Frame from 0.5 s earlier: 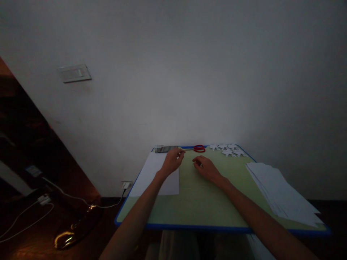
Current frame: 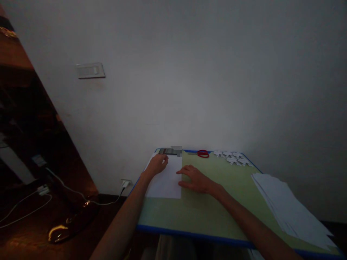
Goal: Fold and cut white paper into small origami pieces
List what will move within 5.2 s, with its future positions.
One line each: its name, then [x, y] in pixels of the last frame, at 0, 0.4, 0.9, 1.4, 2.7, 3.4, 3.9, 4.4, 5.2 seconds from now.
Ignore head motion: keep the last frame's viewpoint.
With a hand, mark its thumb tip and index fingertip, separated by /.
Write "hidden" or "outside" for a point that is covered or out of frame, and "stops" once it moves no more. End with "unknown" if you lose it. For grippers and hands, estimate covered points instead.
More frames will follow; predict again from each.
white paper sheet: [164, 177] [164, 177] [164, 177] [163, 179] [154, 163] [151, 151] [153, 179] [179, 178] [204, 179]
left hand: [169, 160]/[169, 156] [170, 167]/[169, 162] [170, 168]/[170, 163] [170, 168]/[170, 163] [173, 180]/[174, 177] [173, 172]/[172, 164] unknown
right hand: [179, 182]/[176, 173] [174, 199]/[169, 183] [174, 198]/[169, 185] [174, 195]/[169, 185] [171, 160]/[171, 157] [169, 147]/[171, 147] [191, 170]/[185, 167] [215, 192]/[204, 184] [206, 154]/[206, 155]

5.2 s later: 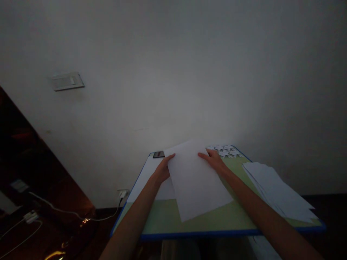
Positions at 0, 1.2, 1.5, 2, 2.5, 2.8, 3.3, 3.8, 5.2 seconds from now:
white paper sheet: [195, 178] [186, 175] [188, 177] [208, 201] [196, 200] [202, 207] [217, 234] [210, 222] [213, 234]
left hand: [177, 155]/[180, 155] [178, 154]/[174, 152] [175, 150]/[174, 148] [181, 170]/[185, 167] [172, 198]/[171, 170] [193, 210]/[176, 183] [188, 193]/[178, 183] [187, 184]/[181, 187] [193, 203]/[179, 184]
right hand: [198, 153]/[198, 154] [187, 175]/[181, 160] [197, 161]/[189, 153] [220, 159]/[214, 155] [205, 197]/[196, 185] [222, 212]/[212, 206] [245, 201]/[232, 183] [217, 211]/[218, 184] [226, 213]/[220, 203]

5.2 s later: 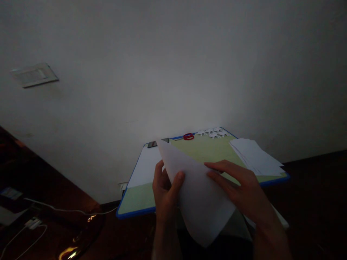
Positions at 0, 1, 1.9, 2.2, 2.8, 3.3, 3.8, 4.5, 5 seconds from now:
white paper sheet: [200, 191] [197, 198] [198, 198] [197, 198] [195, 199] [197, 195] [198, 198] stops
left hand: [182, 171]/[170, 161] [156, 168]/[156, 164] [147, 175]/[156, 169] [143, 176]/[152, 170] [142, 177]/[149, 172] [150, 178]/[151, 171] [145, 177]/[150, 173] [144, 181]/[148, 175] [144, 182]/[147, 178]
right hand: [209, 174]/[204, 168] [205, 184]/[199, 173] [215, 184]/[207, 181] [217, 186]/[208, 184] [216, 185]/[208, 183] [217, 183]/[210, 181] [216, 185]/[210, 183] [219, 185]/[212, 184] [220, 183]/[213, 185]

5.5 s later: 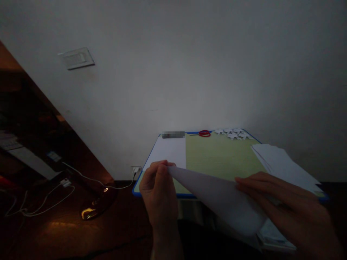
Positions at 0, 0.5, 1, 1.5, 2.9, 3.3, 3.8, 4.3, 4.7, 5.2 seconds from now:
white paper sheet: [222, 197] [225, 202] [227, 203] [229, 207] [226, 206] [227, 207] [230, 211] [234, 206] [232, 201] [234, 208]
left hand: [163, 165]/[165, 165] [164, 162]/[163, 164] [164, 161]/[163, 163] [164, 161]/[164, 162] [170, 164]/[171, 165] [167, 162]/[168, 166] [167, 161]/[166, 162] [168, 157]/[173, 155] [189, 165]/[190, 164] [188, 162]/[190, 168]
right hand: [246, 187]/[237, 186] [248, 189]/[236, 188] [251, 193]/[236, 188] [251, 191]/[236, 188] [249, 194]/[240, 194] [246, 192]/[237, 193] [250, 195]/[236, 189] [260, 193]/[243, 189] [259, 189]/[245, 182] [257, 190]/[244, 184]

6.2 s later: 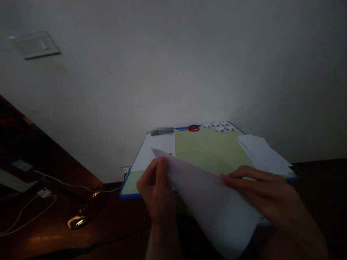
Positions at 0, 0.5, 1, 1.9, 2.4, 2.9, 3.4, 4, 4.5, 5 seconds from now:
white paper sheet: [213, 200] [212, 198] [211, 197] [212, 201] [221, 208] [223, 209] [221, 202] [220, 197] [219, 195] [215, 193]
left hand: [164, 158]/[171, 168] [167, 159]/[171, 162] [166, 158]/[170, 160] [166, 158]/[168, 167] [170, 156]/[172, 163] [170, 157]/[172, 163] [174, 157]/[179, 165] [180, 158]/[185, 160] [179, 158]/[183, 165] [184, 158]/[186, 164]
right hand: [235, 184]/[221, 181] [233, 182]/[222, 179] [234, 182]/[222, 179] [234, 184]/[222, 181] [231, 180]/[219, 179] [231, 180]/[220, 181] [234, 177]/[227, 174] [236, 173]/[230, 169] [231, 171]/[225, 165] [226, 165]/[221, 160]

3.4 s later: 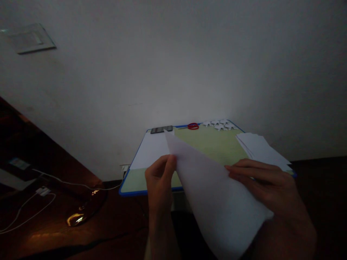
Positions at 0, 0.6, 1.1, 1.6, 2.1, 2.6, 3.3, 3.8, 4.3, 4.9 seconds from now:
white paper sheet: [220, 199] [219, 194] [218, 192] [214, 190] [212, 181] [216, 181] [213, 172] [216, 173] [220, 174] [223, 170]
left hand: [173, 155]/[178, 163] [179, 156]/[185, 157] [178, 156]/[182, 162] [183, 156]/[185, 162] [188, 158]/[190, 166] [191, 161]/[192, 167] [192, 162]/[192, 166] [196, 167]/[194, 171] [197, 162]/[196, 171] [197, 164]/[194, 169]
right hand: [233, 174]/[226, 171] [235, 170]/[229, 166] [230, 168]/[224, 163] [225, 162]/[220, 158] [227, 159]/[223, 155] [232, 157]/[230, 153] [235, 154]/[234, 150] [237, 153]/[237, 149] [240, 153]/[241, 149] [246, 151]/[248, 148]

